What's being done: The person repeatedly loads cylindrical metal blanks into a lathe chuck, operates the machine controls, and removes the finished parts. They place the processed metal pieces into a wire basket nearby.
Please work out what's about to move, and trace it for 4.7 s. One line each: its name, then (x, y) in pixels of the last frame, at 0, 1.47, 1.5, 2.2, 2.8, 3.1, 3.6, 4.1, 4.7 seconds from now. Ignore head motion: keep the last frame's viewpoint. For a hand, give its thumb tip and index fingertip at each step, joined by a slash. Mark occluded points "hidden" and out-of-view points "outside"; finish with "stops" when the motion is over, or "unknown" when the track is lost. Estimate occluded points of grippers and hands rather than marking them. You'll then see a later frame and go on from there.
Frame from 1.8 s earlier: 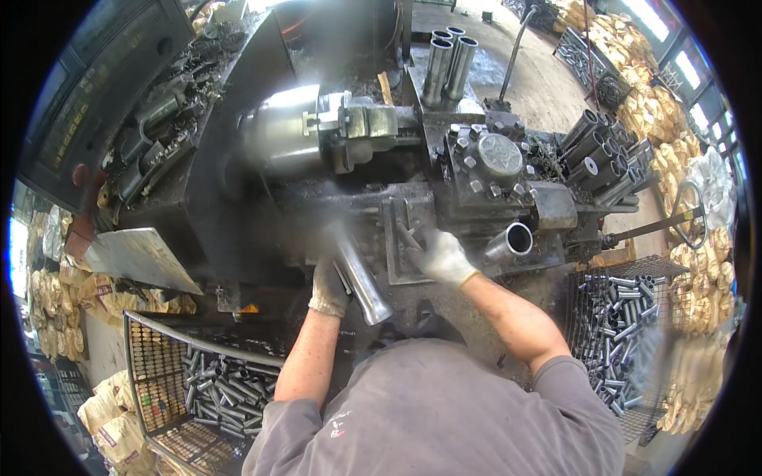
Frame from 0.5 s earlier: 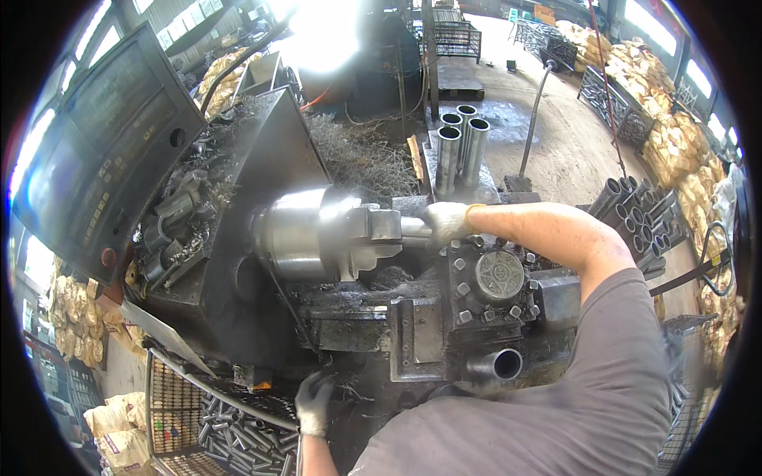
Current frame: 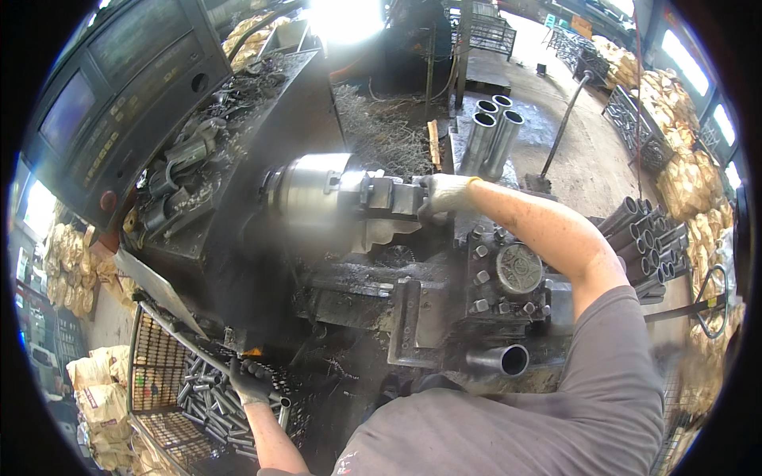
flared steel tube: (417, 198) (436, 210) (436, 210) hidden hidden hidden hidden hidden hidden
flared steel tube: (498, 361) (498, 361) (498, 361) (355, 475) outside outside hidden hidden hidden
left hand: (231, 356)/(243, 367) (322, 387)/(317, 378) (339, 401)/(333, 393) outside outside outside outside outside unknown
right hand: (426, 222)/(429, 205) (522, 376)/(527, 355) (516, 374)/(522, 350) (365, 466)/(351, 451) outside outside unknown

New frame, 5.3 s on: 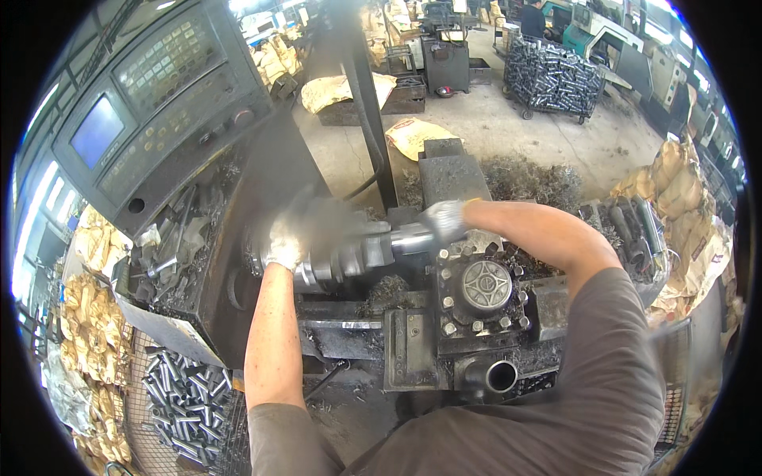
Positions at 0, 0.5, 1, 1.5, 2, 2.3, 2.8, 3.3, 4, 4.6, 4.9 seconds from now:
flared steel tube: (489, 376) (489, 376) (489, 376) (489, 376) (381, 408) (350, 377) (350, 273) (401, 239) (392, 238) (390, 248) (390, 248)
flared steel tube: (411, 239) (439, 216) (403, 357) (636, 403) hidden hidden hidden hidden hidden hidden hidden
steel half sleeve: hidden (457, 264) (392, 363) (367, 378) (370, 400) (343, 378) (387, 288) hidden hidden hidden hidden
steel half sleeve: hidden hidden hidden (409, 358) (413, 368) (408, 349) (395, 253) hidden hidden hidden hidden
left hand: (316, 206)/(307, 189) (329, 281)/(324, 246) (394, 349)/(406, 346) (357, 345)/(388, 350) (375, 365)/(396, 366) (329, 342)/(352, 343) (394, 306)/(396, 305) (311, 372)/(311, 369) (246, 397)/(255, 399) (233, 217)/(204, 188) (234, 167)/(200, 142)
right hand: (436, 248)/(437, 234) (435, 294)/(444, 232) (400, 396)/(414, 390) (584, 407)/(602, 396) (408, 392)/(410, 362) (399, 366)/(413, 350) (379, 316)/(378, 250) (420, 263)/(421, 244) (407, 255)/(401, 223) (440, 400)/(436, 381) (442, 412)/(440, 394)

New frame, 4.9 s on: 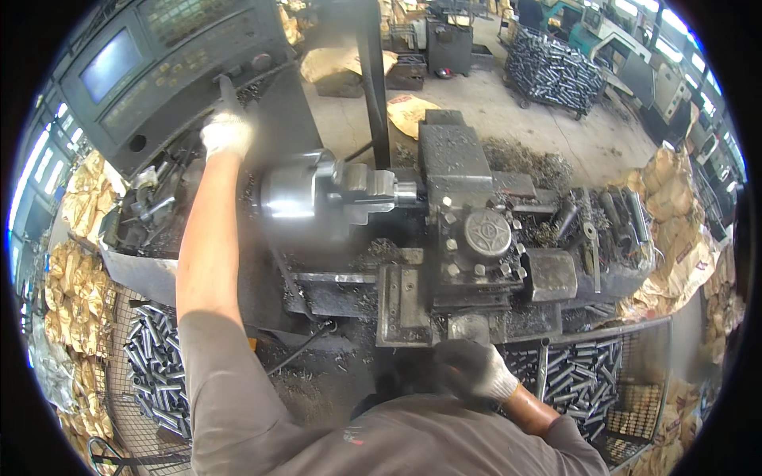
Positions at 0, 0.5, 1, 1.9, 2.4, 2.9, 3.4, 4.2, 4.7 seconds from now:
left hand: (254, 103)/(222, 77) outside outside outside (229, 444)/(234, 442) (232, 441)/(238, 440) (244, 443)/(251, 442) outside outside
right hand: (442, 369)/(440, 351) (331, 425)/(324, 417) outside (249, 455)/(249, 450) (209, 356)/(208, 351) (217, 339)/(219, 334) (198, 336)/(200, 334) outside unknown

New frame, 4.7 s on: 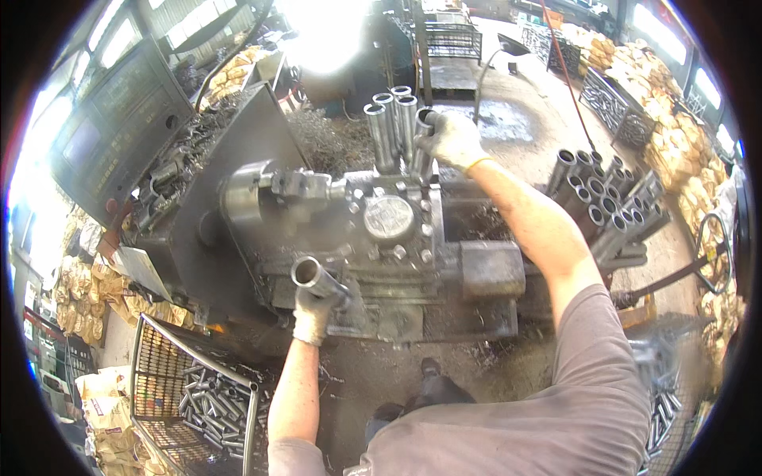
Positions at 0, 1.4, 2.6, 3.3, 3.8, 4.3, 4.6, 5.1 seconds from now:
flared steel tube: (335, 188) (425, 138) (336, 328) (391, 306) stops
flared steel tube: (317, 280) (336, 270) (336, 270) (309, 271) (296, 276) (337, 171) (358, 189) (350, 187)
steel half sleeve: hidden hidden (311, 335) (306, 313) (302, 294) (354, 178) hidden hidden
steel half sleeve: hidden hidden (322, 329) (342, 320) (321, 290) (356, 162) hidden hidden
left hand: (338, 295)/(328, 274) (286, 208)/(254, 180) (287, 305)/(318, 309) (293, 253)/(301, 247) (270, 274)/(308, 264) (323, 263)/(328, 255) (280, 327)/(286, 325) (211, 335)/(225, 338)
right hand: (423, 139)/(425, 130) (445, 168)/(454, 138) (347, 373)/(355, 356) (357, 342)/(358, 327) (306, 318)/(334, 312) (386, 177)/(371, 152) (374, 212)/(378, 198) (359, 210)/(369, 199)

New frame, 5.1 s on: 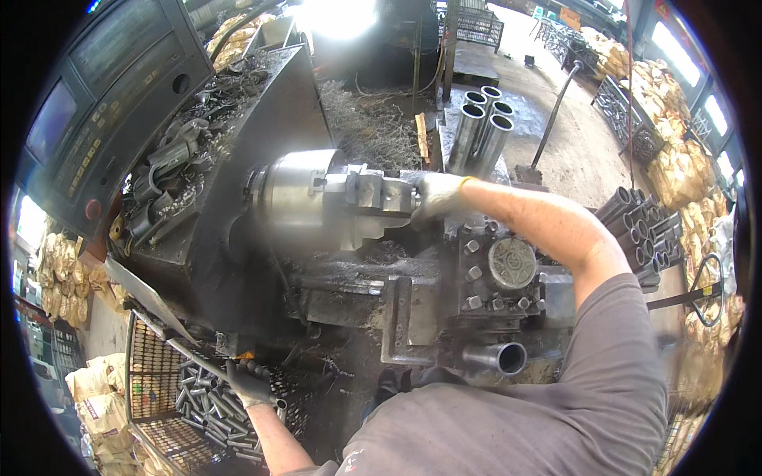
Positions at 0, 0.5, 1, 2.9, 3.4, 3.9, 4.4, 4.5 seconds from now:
flared steel tube: (495, 358) (495, 358) (495, 358) (490, 346) outside outside hidden hidden
flared steel tube: (411, 196) (418, 199) (416, 199) (435, 218) hidden hidden hidden hidden
left hand: (225, 359)/(243, 363) (224, 361)/(237, 370) (226, 358)/(235, 370) (389, 440)/(382, 433) outside outside outside outside
right hand: (421, 225)/(425, 209) (435, 227)/(429, 211) (427, 224)/(417, 208) (489, 366)/(506, 320) outside outside unknown

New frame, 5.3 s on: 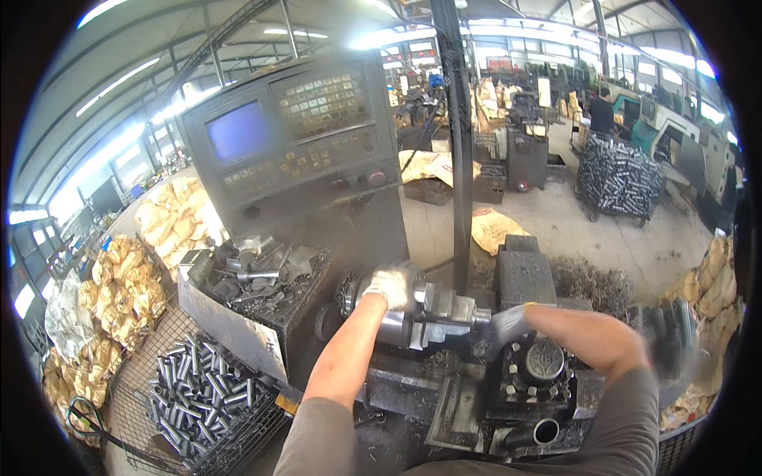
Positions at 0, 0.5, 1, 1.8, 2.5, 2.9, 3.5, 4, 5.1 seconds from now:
flared steel tube: (532, 434) (532, 434) (532, 434) (532, 434) (532, 434) (532, 434) (402, 429) (466, 323) (491, 308)
flared steel tube: (481, 318) (482, 314) (494, 312) (538, 337) outside hidden hidden hidden hidden
steel half sleeve: hidden hidden hidden (532, 361) (414, 430) (439, 453) (391, 423) (479, 342) hidden
steel half sleeve: hidden hidden hidden hidden (469, 422) (469, 422) (467, 411) (487, 320) hidden
left hand: (417, 310)/(420, 273) (412, 296)/(409, 269) (419, 300)/(416, 264) (453, 353)/(452, 314) (413, 398)/(435, 411) (445, 429)/(463, 436) (400, 390)/(420, 400) (402, 380)/(415, 363) (287, 406)/(294, 413)
right hand: (495, 360)/(491, 348) (494, 322)/(492, 305) (501, 329)/(500, 325) (507, 386)/(534, 334) outside (548, 469)/(580, 442) (459, 421)/(472, 414) (484, 349)/(483, 301) (497, 324)/(500, 304)

